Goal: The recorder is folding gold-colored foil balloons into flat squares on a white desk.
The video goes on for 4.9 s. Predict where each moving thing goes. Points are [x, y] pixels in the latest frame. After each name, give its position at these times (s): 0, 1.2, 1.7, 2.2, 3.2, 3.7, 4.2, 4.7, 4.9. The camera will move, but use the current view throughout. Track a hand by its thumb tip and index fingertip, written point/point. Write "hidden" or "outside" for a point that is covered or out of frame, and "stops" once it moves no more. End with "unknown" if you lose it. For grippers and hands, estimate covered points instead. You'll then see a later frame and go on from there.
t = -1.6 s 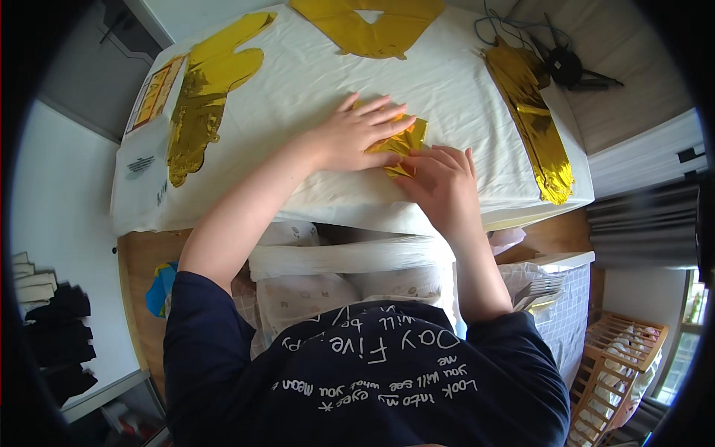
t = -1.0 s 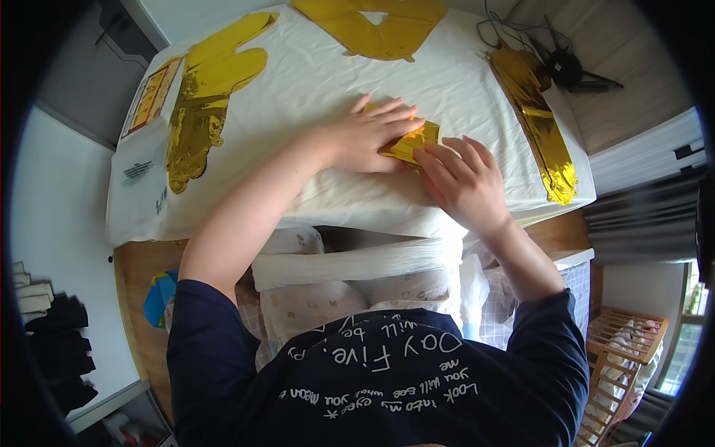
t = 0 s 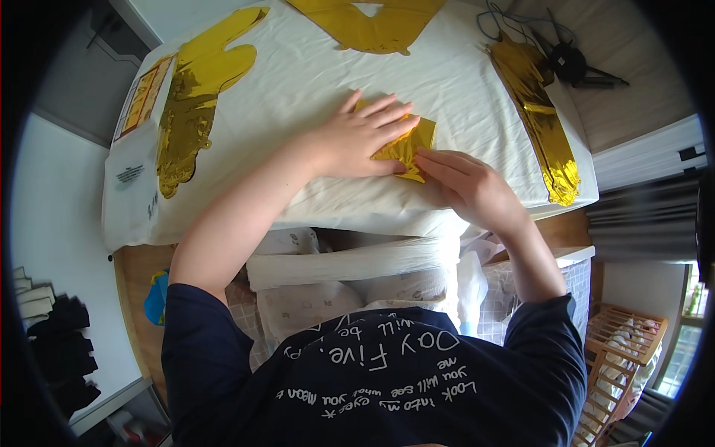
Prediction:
folded gold foil balloon: [395, 144] [393, 141] [384, 136] [381, 138] [376, 136] [389, 145] [395, 143] stops
right hand: [438, 187]/[422, 160] [407, 163]/[416, 119] unknown

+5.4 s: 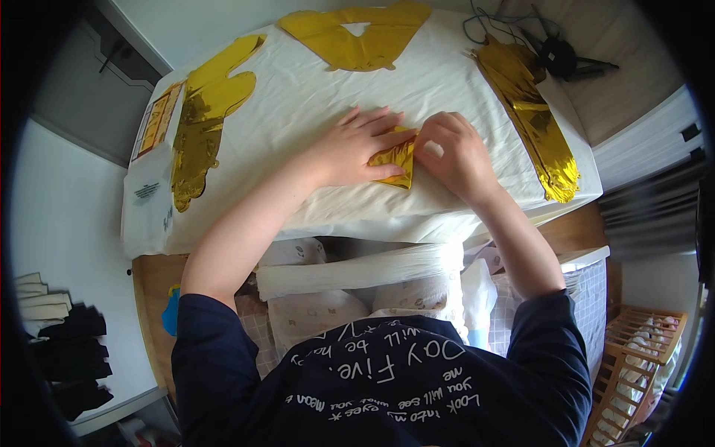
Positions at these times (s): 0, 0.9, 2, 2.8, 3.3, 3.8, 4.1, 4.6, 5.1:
folded gold foil balloon: [385, 154] [389, 153] [388, 174] [377, 155] [380, 166] [382, 165] [381, 170] [378, 167] [374, 169]
grey cardboard backing card: [158, 118] [158, 118] [158, 118] [158, 118] [158, 118] [159, 117] [162, 116] [154, 203] [279, 193]
left hand: [398, 174]/[410, 132] [394, 169]/[401, 121] [393, 193]/[378, 135] [395, 184]/[383, 131] [189, 100]/[183, 93] [181, 115]/[174, 119] [148, 102]/[150, 102] [132, 114]/[126, 125] [311, 139]/[286, 139]
right hand: [423, 150]/[416, 138] [401, 201]/[392, 169] [404, 170]/[398, 153] [362, 191]/[377, 116] [355, 210]/[358, 139] [356, 216]/[359, 145] [357, 228]/[362, 142] [357, 219]/[359, 140] [347, 226]/[355, 134]

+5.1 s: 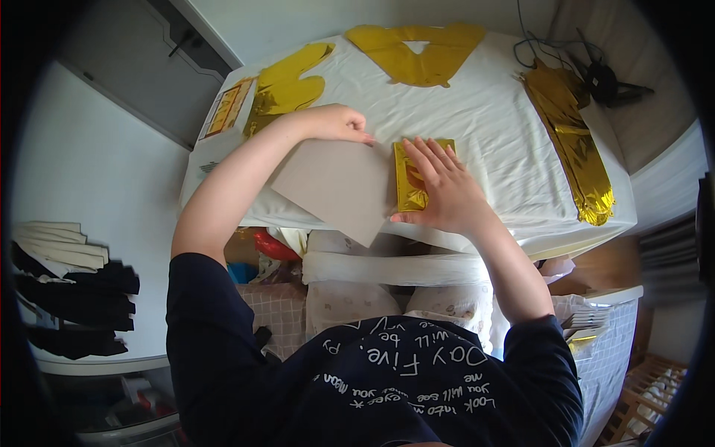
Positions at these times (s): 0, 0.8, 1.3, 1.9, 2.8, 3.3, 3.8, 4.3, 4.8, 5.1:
folded gold foil balloon: [425, 174] [428, 176] [438, 184] [446, 189] [379, 152] [391, 156] [397, 160] [397, 158] stops
grey cardboard backing card: [337, 186] [374, 171] [390, 158] stops
left hand: [371, 142]/[349, 139] [382, 190]/[363, 130] [407, 212]/[424, 156] [447, 216]/[451, 205] [376, 176]/[375, 164] [377, 180]/[369, 137] [368, 162]/[357, 130] [412, 154]/[395, 125] [421, 170]/[398, 131] [423, 170]/[398, 127]
right hand: [395, 222]/[410, 142] [398, 205]/[410, 151] [408, 212]/[424, 156] [427, 220]/[446, 150] [354, 167]/[373, 120] [378, 180]/[375, 135] [373, 180]/[382, 133] [399, 170]/[396, 113] [437, 142]/[431, 131] [431, 145]/[424, 129]

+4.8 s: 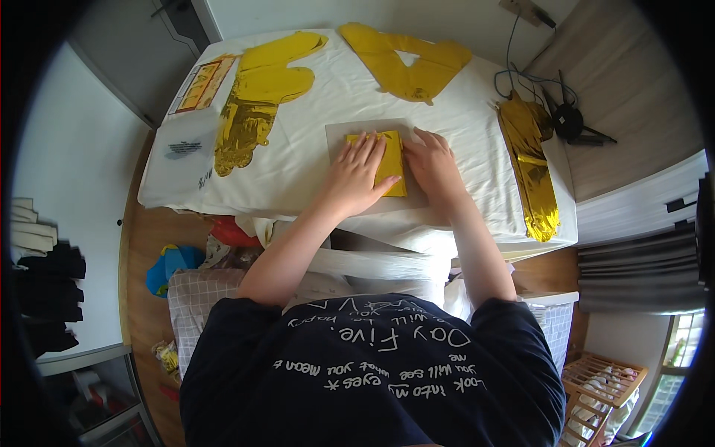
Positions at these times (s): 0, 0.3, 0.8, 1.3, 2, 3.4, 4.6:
right hand: [412, 154]/[407, 142] [407, 155]/[402, 139] [404, 158]/[396, 146] [403, 137]/[405, 127] [396, 144]/[396, 130] [399, 162]/[394, 140] [404, 201]/[390, 136]

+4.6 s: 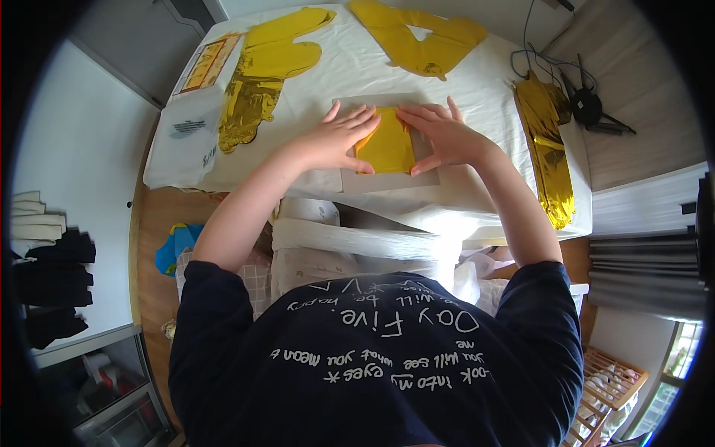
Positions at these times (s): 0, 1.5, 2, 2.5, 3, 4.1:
left hand: [368, 174]/[377, 115] [405, 151]/[395, 109] [402, 154]/[394, 111] [393, 154]/[391, 111] [398, 151]/[387, 109] [372, 160]/[376, 107]
right hand: [414, 178]/[400, 111] [416, 181]/[397, 118] [380, 154]/[386, 100] [378, 120]/[390, 93] [419, 104]/[428, 77] [357, 164]/[365, 103]

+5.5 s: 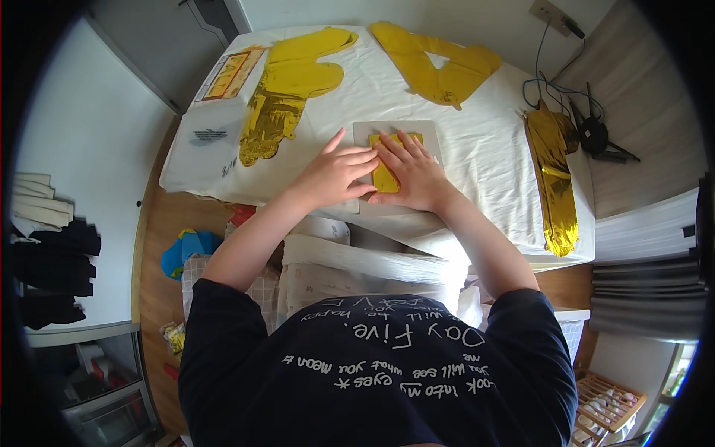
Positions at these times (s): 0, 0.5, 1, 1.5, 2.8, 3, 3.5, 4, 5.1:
clear plastic packaging bag: [209, 140] [209, 140] [210, 143] [213, 147] [487, 168] [487, 168] [478, 172] stops
left hand: [373, 191]/[376, 161] [332, 173]/[337, 144] [209, 163]/[198, 153] [200, 143]/[202, 140] [406, 181]/[416, 134] [412, 180]/[417, 132] [411, 194]/[418, 147] unknown
right hand: [371, 202]/[377, 143] [373, 200]/[381, 141] [384, 199]/[383, 142] [381, 199]/[384, 142] [380, 206]/[374, 140] [419, 129]/[428, 104] [464, 155]/[465, 137] [444, 138]/[441, 124] [443, 132]/[437, 115]

